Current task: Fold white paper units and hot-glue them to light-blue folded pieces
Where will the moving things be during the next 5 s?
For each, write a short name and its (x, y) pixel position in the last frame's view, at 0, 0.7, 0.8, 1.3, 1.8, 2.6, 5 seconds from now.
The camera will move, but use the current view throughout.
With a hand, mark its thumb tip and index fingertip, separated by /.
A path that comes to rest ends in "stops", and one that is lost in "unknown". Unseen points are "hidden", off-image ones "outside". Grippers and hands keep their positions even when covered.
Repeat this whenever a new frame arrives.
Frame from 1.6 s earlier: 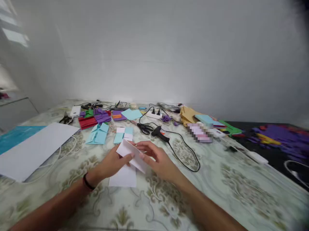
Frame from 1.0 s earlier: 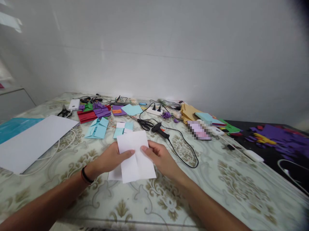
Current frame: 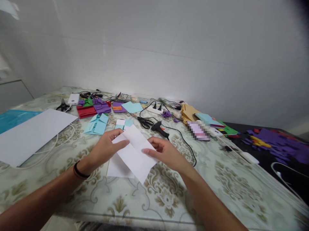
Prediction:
white creased paper sheet: (136, 153) (137, 150) (137, 148) (137, 146) (136, 146) (138, 147) (133, 167)
left hand: (130, 140)/(128, 141) (132, 140)/(130, 146) (131, 138)/(130, 141) (130, 139)/(131, 134) (131, 139)/(130, 143) (128, 135)/(132, 136) (133, 147)/(128, 154)
right hand: (142, 150)/(143, 149) (147, 142)/(148, 141) (147, 140)/(148, 139) (149, 139)/(153, 139) (150, 139)/(151, 131) (152, 140)/(148, 139) (137, 153)/(132, 141)

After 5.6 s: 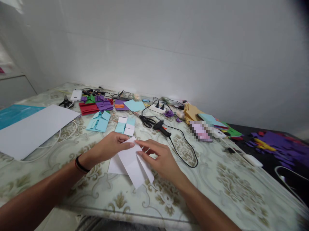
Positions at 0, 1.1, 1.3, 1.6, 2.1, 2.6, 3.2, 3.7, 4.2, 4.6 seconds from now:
white creased paper sheet: (135, 162) (136, 175) (136, 177) (134, 165) (135, 159) (134, 161) (135, 163) (134, 167) (132, 161) (132, 161)
left hand: (135, 143)/(132, 150) (138, 153)/(131, 160) (139, 155)/(131, 162) (135, 147)/(126, 153) (133, 141)/(127, 148) (135, 149)/(130, 149) (133, 156)/(132, 154) (135, 158)/(130, 162) (134, 153)/(128, 158) (133, 154)/(129, 157)
right hand: (139, 152)/(133, 142) (137, 150)/(140, 154) (137, 150)/(140, 155) (136, 150)/(141, 157) (138, 149)/(140, 155) (136, 155)/(141, 160) (139, 154)/(141, 158) (139, 154)/(140, 157) (141, 150)/(141, 155) (141, 151)/(141, 154)

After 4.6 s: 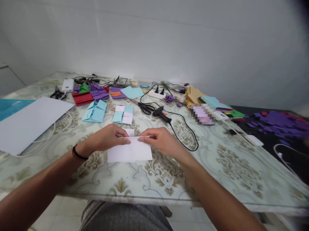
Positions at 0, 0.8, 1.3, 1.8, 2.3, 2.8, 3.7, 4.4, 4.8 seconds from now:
white creased paper sheet: (130, 150) (133, 145) (132, 143) (132, 142) (134, 149) (131, 150) (132, 149) (129, 146) (128, 149)
left hand: (131, 142)/(127, 146) (132, 136)/(134, 132) (132, 133)/(134, 131) (131, 132)/(134, 129) (134, 139)/(137, 136) (135, 137)/(135, 139) (134, 136)/(134, 139) (132, 134)/(131, 136) (131, 135)/(131, 138)
right hand: (139, 139)/(139, 142) (141, 134)/(137, 131) (142, 133)/(138, 130) (143, 132)/(139, 129) (138, 136)/(137, 140) (136, 138)/(135, 142) (137, 137)/(137, 139) (138, 135)/(138, 137) (139, 139)/(141, 140)

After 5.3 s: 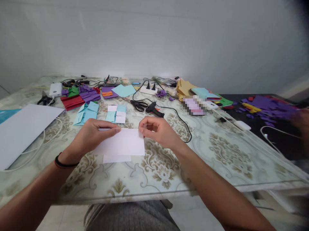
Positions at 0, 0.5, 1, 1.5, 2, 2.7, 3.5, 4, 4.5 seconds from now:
white creased paper sheet: (120, 142) (126, 149) (133, 142) (132, 144) (128, 150) (120, 142) (126, 151) (132, 137) (128, 145)
left hand: (121, 130)/(120, 132) (127, 138)/(126, 140) (119, 132)/(117, 133) (121, 132)/(120, 132) (127, 141)/(128, 143) (117, 131)/(115, 134) (121, 142)/(122, 143) (114, 121)/(112, 123) (125, 132)/(115, 139)
right hand: (137, 131)/(139, 132) (131, 140)/(130, 141) (137, 131)/(137, 132) (135, 133)/(136, 134) (131, 141)/(130, 142) (146, 126)/(149, 126) (131, 141)/(130, 142) (137, 128)/(139, 130) (131, 133)/(133, 134)

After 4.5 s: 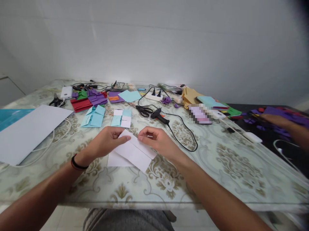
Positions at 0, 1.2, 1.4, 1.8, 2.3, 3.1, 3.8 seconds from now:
white creased paper sheet: (134, 150) (124, 134) (128, 134) (136, 135) (129, 151) (130, 149) (134, 150)
left hand: (131, 137)/(121, 143) (112, 115)/(108, 126) unknown
right hand: (137, 138)/(139, 139) (150, 131)/(153, 131) (150, 127)/(151, 118) (143, 142)/(137, 137) (136, 163)/(130, 156) (134, 145)/(140, 137) (141, 132)/(142, 133)

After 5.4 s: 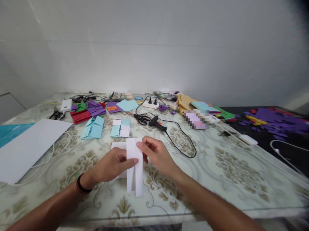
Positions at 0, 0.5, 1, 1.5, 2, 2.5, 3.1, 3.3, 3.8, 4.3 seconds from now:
white creased paper sheet: (135, 165) (136, 164) (132, 157) (133, 163) (133, 166) (131, 161) (130, 156) (129, 154) (127, 150) (122, 143)
right hand: (136, 141)/(143, 152) (138, 144)/(146, 153) (134, 148)/(139, 154) (133, 150)/(140, 157) (133, 151)/(142, 157) (130, 155)/(139, 162) stops

